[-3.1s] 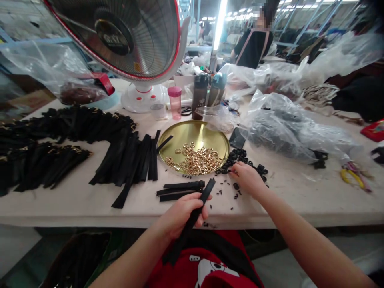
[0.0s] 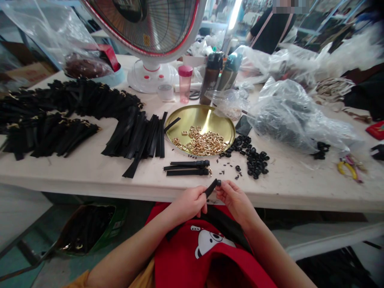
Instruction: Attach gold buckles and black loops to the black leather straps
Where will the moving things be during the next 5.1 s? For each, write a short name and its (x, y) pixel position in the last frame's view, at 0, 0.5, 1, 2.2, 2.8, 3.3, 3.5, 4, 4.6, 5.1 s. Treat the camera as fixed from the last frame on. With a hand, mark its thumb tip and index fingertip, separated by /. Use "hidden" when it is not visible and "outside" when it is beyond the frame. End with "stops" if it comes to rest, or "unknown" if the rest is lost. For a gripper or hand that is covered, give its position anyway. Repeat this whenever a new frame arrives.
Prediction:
black leather strap: (203, 198) (206, 189) (211, 191) (210, 190) (197, 167) (191, 161) (192, 167) (196, 177) (199, 181) (198, 180)
gold buckle: hidden hidden hidden hidden (214, 137) (206, 150) (204, 167) (206, 184) stops
left hand: (205, 196)/(212, 201) (205, 193)/(212, 193) (211, 192)/(210, 201) (212, 193)/(215, 186) (198, 167)/(200, 173) (199, 164)/(197, 166) (201, 168)/(199, 172) (203, 182)/(205, 184) (204, 185)/(206, 188) (203, 183)/(202, 188)
right hand: (223, 182)/(221, 186) (224, 183)/(225, 184) (221, 187)/(222, 186) (222, 183)/(220, 181) (214, 137)/(216, 137) (209, 152)/(207, 148) (205, 168)/(203, 160) (207, 184)/(203, 178) (205, 183)/(205, 185) (205, 191)/(203, 180)

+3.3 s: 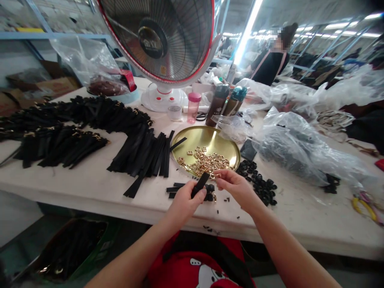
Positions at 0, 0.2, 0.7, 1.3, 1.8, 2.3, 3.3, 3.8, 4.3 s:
black leather strap: (197, 187) (199, 194) (203, 206) (204, 210) (203, 209) (205, 213) (205, 216) (215, 221) (218, 212)
gold buckle: (213, 176) (212, 197) (213, 217) (214, 213) (214, 214) (214, 215) (214, 218) (212, 221) (212, 213)
left hand: (206, 192)/(204, 192) (208, 197)/(206, 201) (210, 214)/(212, 215) (210, 216)/(212, 219) (209, 214)/(208, 219) (212, 219)/(213, 219) (214, 223)/(214, 222) (211, 226)/(214, 231) (214, 220)/(216, 224)
right hand: (216, 179)/(214, 174) (214, 199)/(210, 188) (215, 217)/(209, 208) (212, 213)/(211, 216) (211, 225)/(209, 209) (214, 220)/(208, 215) (215, 221)/(215, 216) (213, 221)/(211, 215) (216, 214)/(213, 214)

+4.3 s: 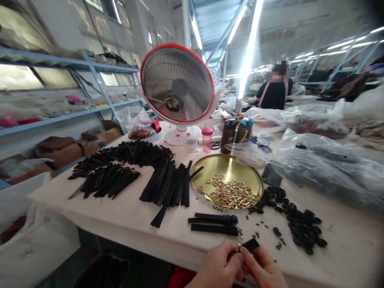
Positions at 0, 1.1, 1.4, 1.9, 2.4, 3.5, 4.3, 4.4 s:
black leather strap: (245, 248) (247, 257) (246, 254) (243, 251) (244, 256) (242, 261) (251, 255) (249, 254)
gold buckle: (238, 249) (243, 259) (242, 257) (237, 252) (237, 259) (236, 267) (245, 259) (243, 256)
left hand: (241, 257)/(245, 263) (246, 268)/(244, 278) (245, 267)/(240, 264) (242, 260)/(238, 263) (244, 269)/(240, 271) (244, 272)/(233, 276) (247, 266)/(240, 270) (245, 261)/(239, 266)
right hand: (242, 250)/(240, 251) (248, 255)/(249, 262) (248, 253)/(245, 255) (244, 256)/(241, 256) (242, 260)/(239, 258) (242, 266)/(237, 267) (247, 257)/(249, 263) (248, 256)/(249, 259)

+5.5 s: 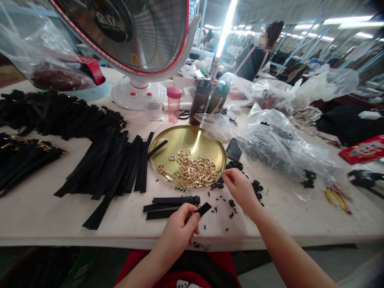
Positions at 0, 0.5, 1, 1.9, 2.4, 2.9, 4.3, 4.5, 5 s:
black leather strap: (200, 212) (194, 219) (193, 239) (237, 248) (235, 241) (233, 235) (196, 249) (196, 250) (202, 265)
gold buckle: hidden hidden hidden hidden hidden hidden (213, 241) (216, 241) (222, 264)
small black loop: hidden hidden (222, 189) (259, 247) (247, 241) (237, 235) (201, 248) (199, 249) (201, 265)
left hand: (198, 213)/(198, 216) (193, 223)/(193, 224) (193, 244)/(193, 243) (237, 259)/(225, 250) (301, 249)/(281, 239) unknown
right hand: (223, 176)/(223, 178) (244, 180)/(244, 182) (223, 192)/(224, 194) (260, 256)/(252, 246) (237, 231)/(233, 220) (240, 248)/(231, 236) (202, 244)/(206, 236) (202, 243)/(204, 242) (205, 261)/(206, 264)

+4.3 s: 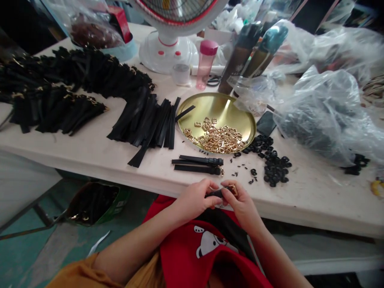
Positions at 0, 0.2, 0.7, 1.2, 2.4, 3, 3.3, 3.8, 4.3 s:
black leather strap: (216, 193) (215, 194) (219, 205) (220, 207) (219, 213) (219, 210) (220, 218) (222, 220) (221, 211)
gold buckle: (232, 190) (235, 191) (237, 207) (238, 210) hidden (239, 214) (239, 223) (241, 227) (241, 213)
small black loop: (220, 193) (218, 194) (218, 205) (222, 206) hidden (219, 209) (219, 217) (221, 219) (223, 211)
left hand: (221, 202)/(219, 192) (217, 201)/(216, 195) (217, 205)/(216, 204) (223, 214)/(221, 210) (215, 215)/(213, 225) (220, 216)/(215, 224) (222, 227)/(216, 235) (223, 228)/(220, 237) (223, 216)/(218, 227)
right hand: (223, 190)/(225, 187) (221, 190)/(222, 192) (222, 203)/(222, 206) (227, 203)/(227, 205) (222, 213)/(221, 215) (224, 207)/(222, 207) (225, 217)/(221, 214) (227, 221)/(221, 213) (227, 208)/(218, 198)

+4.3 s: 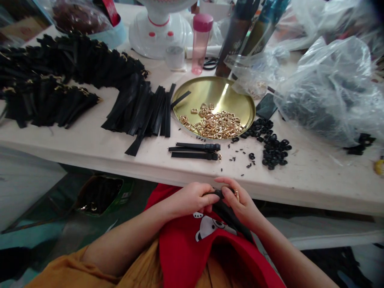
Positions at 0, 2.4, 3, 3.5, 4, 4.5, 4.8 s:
black leather strap: hidden hidden (209, 153) (211, 176) (212, 178) (198, 150) (198, 155)
small black loop: hidden hidden hidden (249, 150) (239, 156) (223, 168) (228, 171)
left hand: (218, 197)/(213, 207) (119, 104)/(117, 105) (202, 156)/(203, 149) (220, 169)/(225, 162) (220, 167)/(226, 158) (191, 138)/(186, 131) (196, 148)/(194, 144)
right hand: (223, 190)/(214, 182) (217, 164)/(217, 159) (239, 159)/(235, 154) (253, 151)/(247, 147) (241, 157)/(242, 160) (226, 169)/(225, 164) (230, 169)/(232, 166)

